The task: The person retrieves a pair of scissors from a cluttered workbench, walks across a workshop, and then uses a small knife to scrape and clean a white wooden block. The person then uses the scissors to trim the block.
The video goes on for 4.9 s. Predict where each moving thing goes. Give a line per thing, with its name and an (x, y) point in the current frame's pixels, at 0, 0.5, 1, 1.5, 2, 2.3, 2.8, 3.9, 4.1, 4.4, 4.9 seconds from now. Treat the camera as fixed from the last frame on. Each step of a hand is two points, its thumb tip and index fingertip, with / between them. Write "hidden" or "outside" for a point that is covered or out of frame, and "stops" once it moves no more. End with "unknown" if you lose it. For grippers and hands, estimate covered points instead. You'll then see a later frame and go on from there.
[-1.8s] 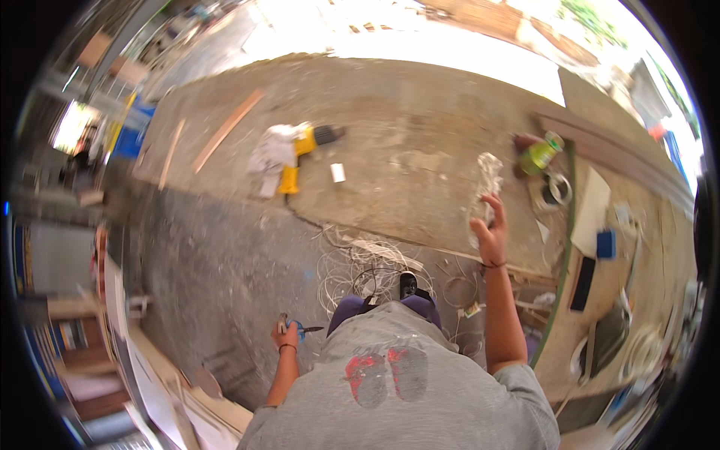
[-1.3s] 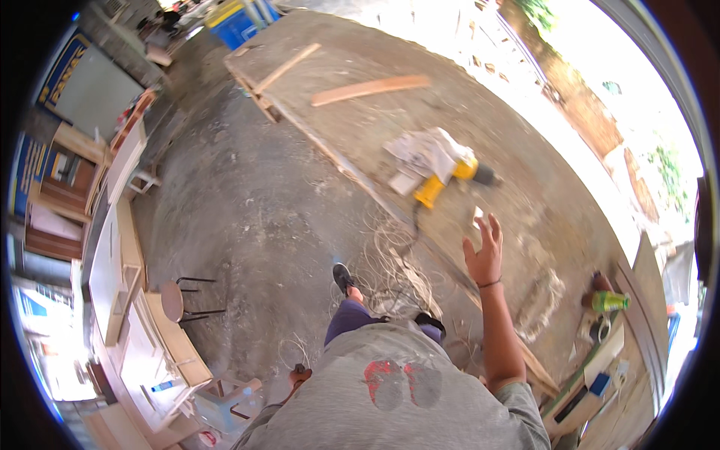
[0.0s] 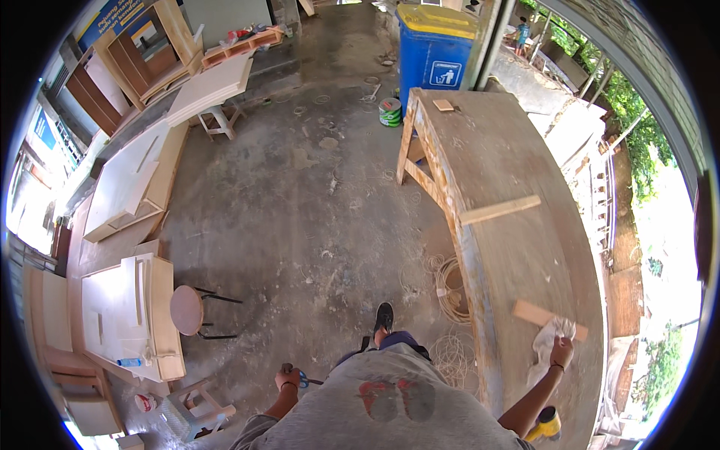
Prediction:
blue-handled scissors: (305, 380) (288, 219) (304, 125) (324, 75) (341, 62) (348, 54) (324, 58) (238, 114) (235, 129) (226, 163) (178, 239)
small hammer with black and red handle: (286, 370) (267, 234) (279, 131) (303, 79) (330, 57) (333, 49) (328, 54) (249, 112) (246, 129) (253, 158) (192, 233)
white rag: (548, 342) hidden hidden hidden hidden hidden hidden hidden (553, 358) stops
left hand: (295, 370)/(291, 367) (273, 222)/(266, 218) (288, 125)/(289, 126) (311, 78)/(312, 78) (334, 57)/(334, 59) (337, 50)/(335, 54) (324, 56)/(326, 61) (244, 110)/(243, 117) (241, 126)/(240, 135) (242, 155)/(243, 167) (186, 228)/(187, 235)
right hand: (556, 334)/(560, 335) (341, 198)/(342, 202) (301, 131)/(300, 137) (321, 73)/(322, 80) (342, 63)/(341, 70) (344, 54)/(341, 58) (324, 55)/(323, 61) (234, 115)/(238, 116) (230, 130)/(232, 133) (217, 160)/(220, 161) (172, 240)/(180, 235)

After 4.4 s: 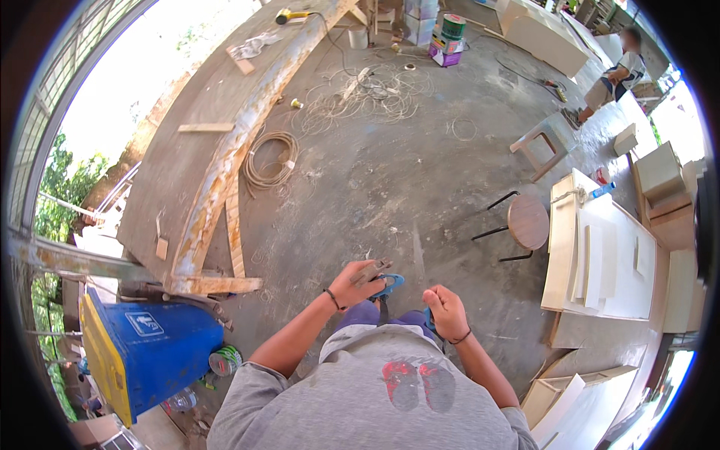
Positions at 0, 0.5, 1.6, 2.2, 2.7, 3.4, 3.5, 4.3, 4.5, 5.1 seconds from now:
blue-handled scissors: (414, 286) (505, 184) (503, 57) (488, 30) (494, 16) outside outside outside outside outside
small hammer with black and red handle: (370, 274) (480, 189) (487, 63) (475, 31) (485, 15) outside outside outside outside outside
left hand: (384, 286)/(390, 272) (487, 200)/(486, 195) (492, 67)/(492, 64) (482, 39)/(481, 39) (488, 21)/(487, 22) outside outside outside outside outside
right hand: (427, 293)/(426, 301) (507, 190)/(498, 201) (508, 63)/(508, 72) (492, 35)/(492, 41) (495, 21)/(494, 26) outside/(490, 1) outside/(492, 1) outside outside outside

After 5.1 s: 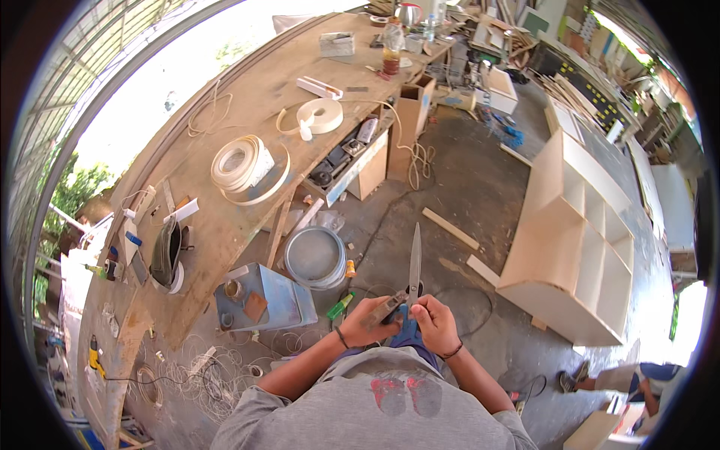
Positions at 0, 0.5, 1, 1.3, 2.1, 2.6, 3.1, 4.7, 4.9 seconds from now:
blue-handled scissors: (412, 297) (435, 155) (403, 100) (368, 84) (356, 84) stops
small hammer with black and red handle: (385, 310) (368, 170) (322, 94) (314, 73) (316, 78) stops
white grooved wooden block: (319, 88) (319, 88) (319, 88) (319, 88) (319, 88) (313, 84) (336, 73) (364, 69) (361, 68)
small red utility knife: hidden (374, 76) (374, 76) (374, 76) (374, 76) (371, 76) (374, 91) (382, 93) (382, 91)
left hand: (397, 321)/(396, 313) (383, 167)/(378, 176) (310, 89)/(312, 91) (306, 72)/(309, 75) (310, 81)/(299, 82) (322, 106)/(306, 110) (335, 98)/(324, 98) (370, 89)/(364, 99) (368, 86)/(363, 100)
right hand: (415, 305)/(414, 310) (445, 163)/(441, 171) (412, 103)/(411, 107) (375, 83)/(373, 88) (372, 85)/(369, 82) (373, 88)/(368, 85) (375, 89)/(373, 91) (390, 95)/(387, 91) (387, 92)/(384, 88)

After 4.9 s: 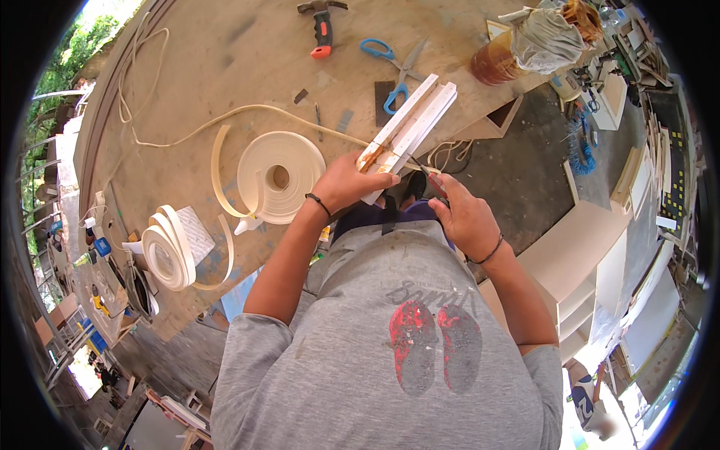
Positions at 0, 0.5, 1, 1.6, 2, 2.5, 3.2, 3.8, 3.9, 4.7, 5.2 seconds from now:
white grooved wooden block: (407, 132) (400, 130) (401, 129) (400, 135) (399, 135) (394, 134) (400, 133) (426, 115) (439, 106) (432, 111) (436, 115)
small red utility knife: (431, 180) (426, 185) (419, 180) (428, 197) (438, 199) (436, 194) (435, 187) (438, 166) (447, 152) (443, 159) (440, 156)
left hand: (400, 180)/(385, 171) (388, 181)/(368, 168) (382, 179)/(370, 170) (389, 191)/(365, 167) (397, 194)/(370, 170) (401, 194)/(371, 169) (409, 196)/(378, 171) (409, 176)/(386, 145) (418, 160)/(400, 127) (411, 156)/(395, 129) (412, 155)/(397, 127)
right hand: (435, 203)/(440, 178) (428, 205)/(432, 180) (422, 205)/(430, 179) (427, 213)/(432, 188) (432, 217)/(436, 191) (433, 215)/(438, 189) (426, 204)/(435, 185) (434, 184)/(441, 165) (444, 172)/(452, 153) (444, 170)/(448, 158) (436, 164)/(443, 155)

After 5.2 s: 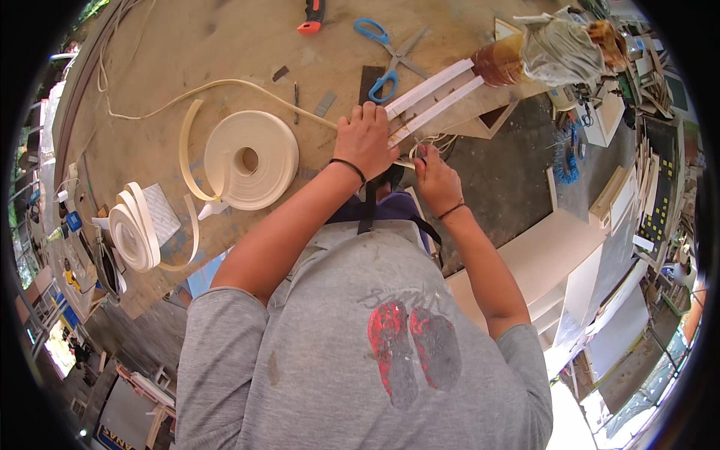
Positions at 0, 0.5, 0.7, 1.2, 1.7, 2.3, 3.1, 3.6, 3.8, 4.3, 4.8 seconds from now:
white grooved wooden block: (425, 108) (418, 96) (393, 86) (406, 75) (419, 118) (416, 115) (415, 118) stops
small red utility knife: (422, 150) (457, 181) (471, 194) (477, 190) (463, 177) (451, 150) (448, 151) (442, 151) (438, 148) (439, 149) (448, 154)
left hand: (393, 146)/(380, 114) (393, 139)/(376, 115) (407, 135)/(391, 130) (390, 85)/(410, 47) (402, 137)/(396, 103) (403, 140)/(394, 110) (400, 140)/(394, 113) (402, 142)/(397, 114) (402, 139)/(394, 113) (405, 137)/(393, 111) (402, 146)/(395, 115)
right hand: (417, 158)/(425, 150) (452, 196)/(460, 186) (465, 204)/(469, 192) (472, 206)/(468, 196) (457, 187)/(450, 184) (451, 163)/(449, 159) (449, 162)/(449, 155) (440, 158)/(441, 153) (436, 157)/(437, 155) (436, 158)/(438, 150) (447, 165)/(446, 160)

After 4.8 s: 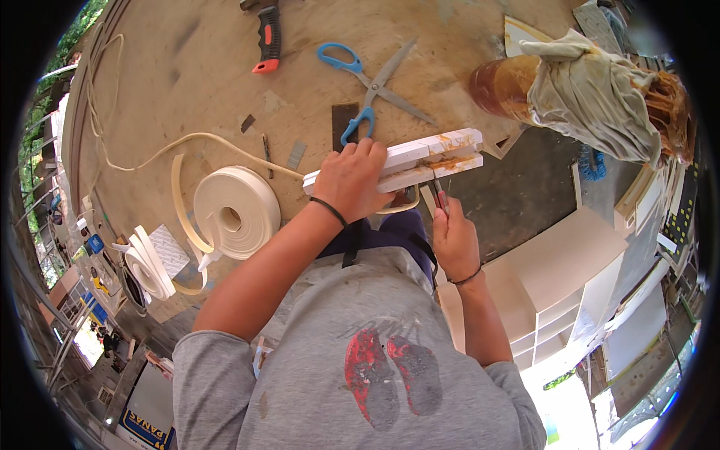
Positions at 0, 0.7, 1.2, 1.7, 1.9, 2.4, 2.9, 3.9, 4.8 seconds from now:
white grooved wooden block: (398, 163) (398, 162) (397, 161) (399, 158) (399, 159) (401, 165) (403, 171) (402, 163) (378, 151)
small red utility knife: (441, 197) (435, 194) (436, 191) (439, 186) (441, 187) (448, 186) (454, 193) (481, 210) (424, 172)
left hand: (387, 192)/(378, 158) (388, 190)/(380, 155) (389, 190)/(378, 156) (387, 184)/(379, 155) (389, 183)/(382, 154) (387, 185)/(390, 155) (384, 183)/(394, 158) (385, 187)/(390, 153) (370, 173)/(369, 134)
right hand: (438, 212)/(440, 202) (430, 204)/(434, 194) (432, 203)/(435, 194) (438, 201)/(443, 198) (439, 201)/(444, 194) (449, 203)/(454, 200) (457, 209)/(463, 202) (477, 226)/(481, 215) (439, 195)/(451, 185)

